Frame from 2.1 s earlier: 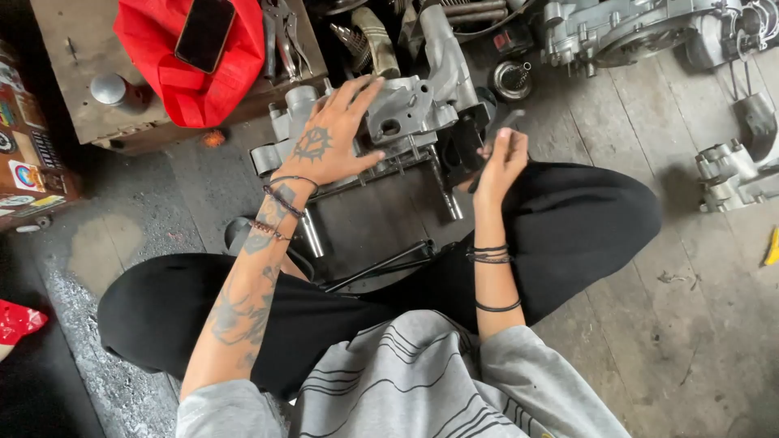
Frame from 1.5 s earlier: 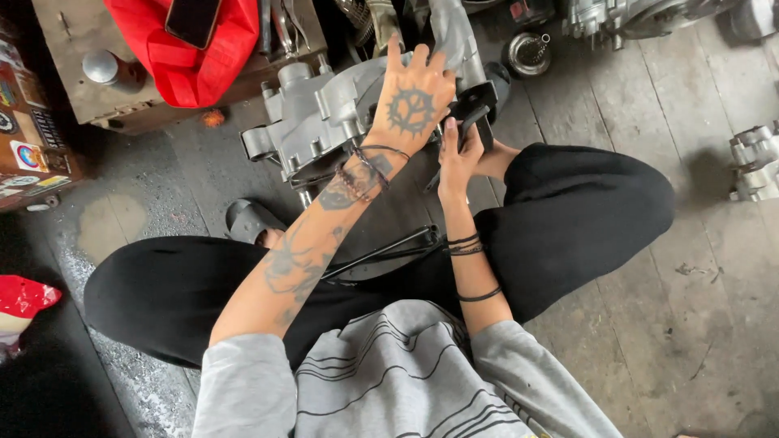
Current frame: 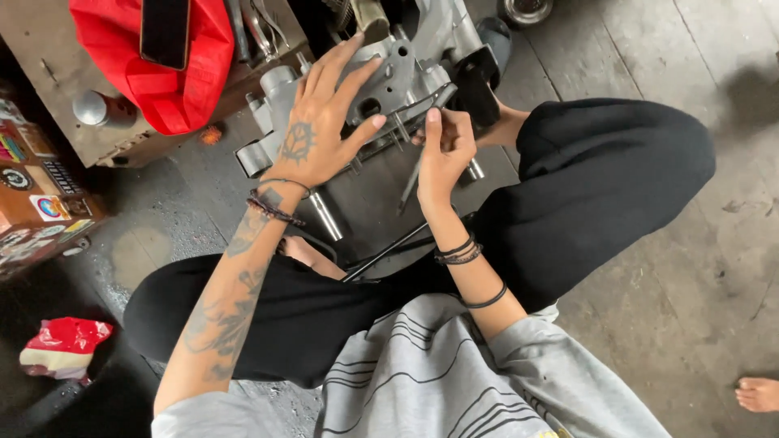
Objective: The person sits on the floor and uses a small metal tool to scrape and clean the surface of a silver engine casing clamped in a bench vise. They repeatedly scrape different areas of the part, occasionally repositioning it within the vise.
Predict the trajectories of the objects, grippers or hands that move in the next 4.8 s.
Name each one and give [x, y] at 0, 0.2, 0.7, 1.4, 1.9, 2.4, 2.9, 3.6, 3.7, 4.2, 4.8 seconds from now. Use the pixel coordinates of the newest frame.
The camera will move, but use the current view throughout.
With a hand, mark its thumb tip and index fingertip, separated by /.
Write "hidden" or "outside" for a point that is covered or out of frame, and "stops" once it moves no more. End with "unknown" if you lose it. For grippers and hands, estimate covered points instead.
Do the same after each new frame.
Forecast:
small metal scraper tool: [432, 109] [419, 111] [400, 122] [426, 110] [425, 111] [426, 112] [428, 111] [407, 124] [427, 112] [422, 114] [432, 111]
right hand: [435, 113]/[430, 123] [421, 111]/[424, 137] [407, 119]/[412, 138] [434, 105]/[438, 127] [433, 108]/[433, 124] [430, 112]/[438, 120] [432, 111]/[439, 119] [411, 121]/[417, 130] [439, 106]/[441, 119] [430, 115]/[434, 126] [443, 112]/[440, 122]

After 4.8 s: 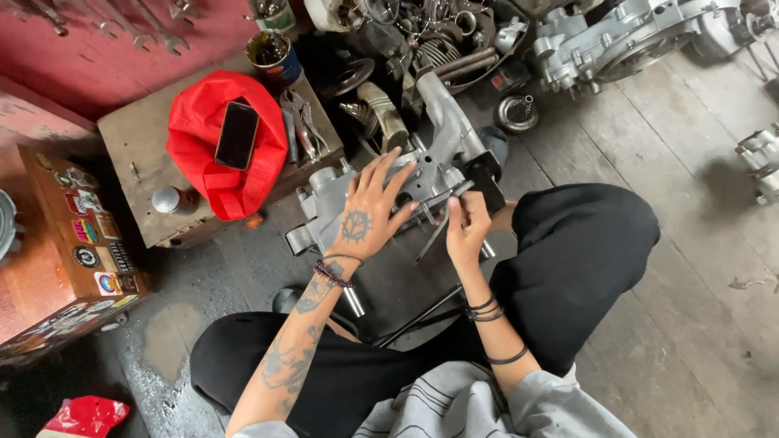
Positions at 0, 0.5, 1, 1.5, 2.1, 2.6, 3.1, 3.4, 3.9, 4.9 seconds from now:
small metal scraper tool: [450, 197] [448, 197] [431, 214] [456, 202] [451, 201] [450, 208] [454, 198] [451, 198] [450, 192] [455, 210]
left hand: [417, 199]/[415, 164] [417, 201]/[415, 166] [417, 201]/[414, 166] [419, 198]/[414, 164] [417, 204]/[412, 167] [412, 205]/[408, 170] [391, 211]/[390, 209] stops
right hand: [460, 198]/[458, 206] [455, 198]/[459, 203] [424, 215]/[429, 218] [455, 208]/[451, 186] [445, 205]/[440, 193] [445, 214]/[441, 198] [446, 196]/[443, 182] [444, 198]/[441, 183] [444, 189]/[440, 175] [454, 211]/[448, 190]

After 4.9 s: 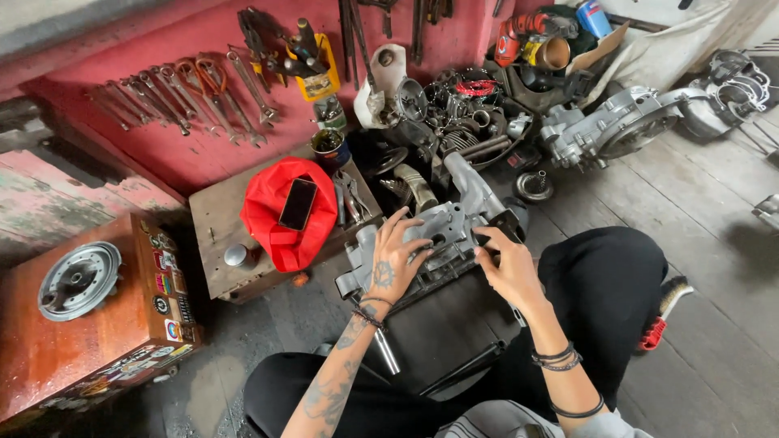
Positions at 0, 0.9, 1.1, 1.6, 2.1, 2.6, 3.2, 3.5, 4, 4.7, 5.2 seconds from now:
small metal scraper tool: [482, 249] [463, 267] [463, 268] [458, 271] [445, 267] [445, 272] [467, 262] [451, 266] [452, 269] [457, 272] [460, 272]
left hand: [432, 249]/[429, 245] [434, 246]/[433, 244] [435, 245]/[432, 244] [419, 243]/[417, 241] [426, 259]/[414, 215] [425, 265]/[411, 215] [421, 264]/[406, 222] [419, 265]/[404, 225] [389, 239]/[393, 216] [384, 251]/[400, 232] [391, 241]/[397, 223]
right hand: [481, 250]/[475, 233] [466, 273]/[459, 256] [467, 275]/[459, 258] [457, 276]/[450, 257] [446, 264]/[439, 249] [448, 278]/[439, 262] [473, 268]/[466, 248] [453, 274]/[446, 252] [455, 279]/[448, 255] [461, 280]/[453, 257] [465, 283]/[456, 259]

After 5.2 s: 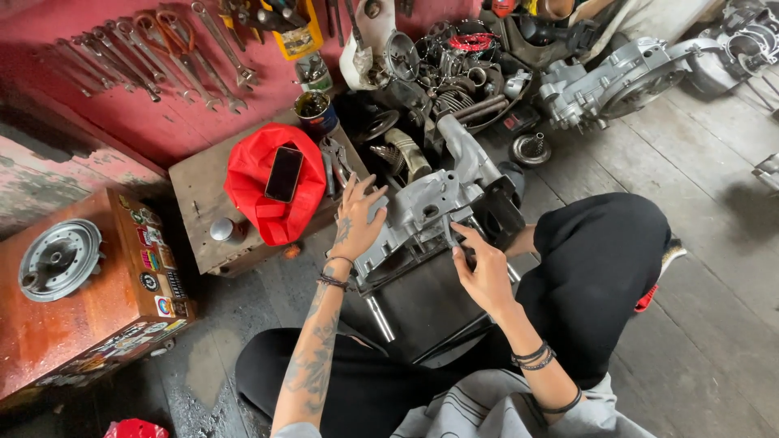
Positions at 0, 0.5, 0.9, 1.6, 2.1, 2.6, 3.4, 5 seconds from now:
left hand: [382, 210]/[388, 190] [386, 198]/[392, 197] [424, 249]/[400, 185] [416, 259]/[390, 184] [404, 255]/[390, 198] [406, 253]/[381, 210] [383, 213]/[365, 228] [388, 221]/[387, 213]

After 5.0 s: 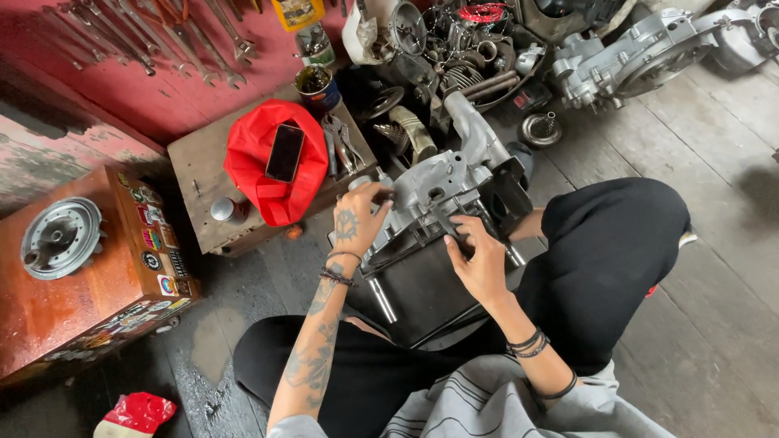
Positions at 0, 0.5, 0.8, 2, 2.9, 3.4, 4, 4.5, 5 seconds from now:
small metal scraper tool: [455, 235] [464, 212] [468, 215] [488, 198] [469, 183] [506, 184] [508, 185] [517, 193] [520, 195]
left hand: [391, 203]/[391, 195] [406, 218]/[403, 175] [406, 218]/[403, 173] outside/[530, 400] [429, 237]/[417, 170] [446, 241]/[435, 179] [454, 231]/[445, 176] [454, 221]/[443, 173] [465, 230]/[456, 179]
right hand: [451, 237]/[453, 220] [447, 211]/[449, 207] [451, 210]/[454, 209] [476, 195]/[472, 192] [469, 192]/[467, 190] [512, 190]/[504, 179] [515, 191]/[508, 178] [520, 204]/[514, 192] [523, 207]/[516, 193]

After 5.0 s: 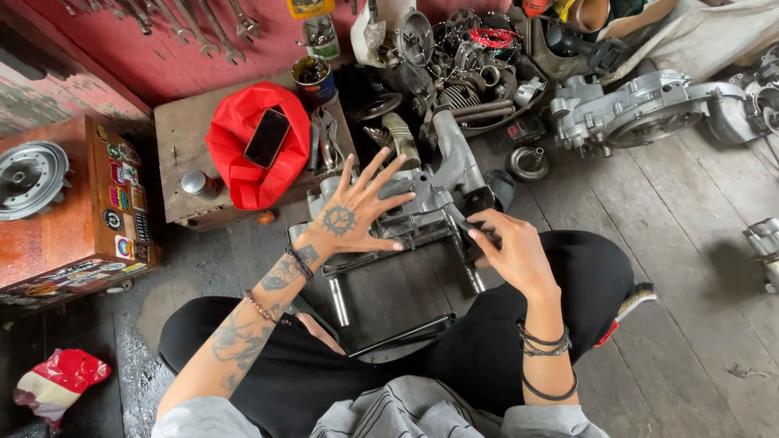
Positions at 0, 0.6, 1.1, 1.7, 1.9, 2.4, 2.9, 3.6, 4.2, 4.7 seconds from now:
small metal scraper tool: [469, 229] [468, 229] [472, 231] [474, 233] [474, 233] [476, 233] [465, 225] [399, 176] stops
left hand: [408, 253]/[412, 200] [450, 235]/[432, 170] [436, 200]/[420, 160] [434, 197]/[428, 175] [434, 199]/[428, 178] [408, 170]/[398, 170] [375, 212]/[372, 176] [368, 235]/[356, 188] stops
right hand: [468, 240]/[465, 225] [472, 239]/[470, 223] [474, 241]/[469, 227] [478, 242]/[473, 229] [479, 244]/[474, 231] [480, 240]/[474, 226] [470, 231]/[467, 216] [390, 183]/[400, 174] [389, 189]/[399, 178] [394, 183]/[406, 172]

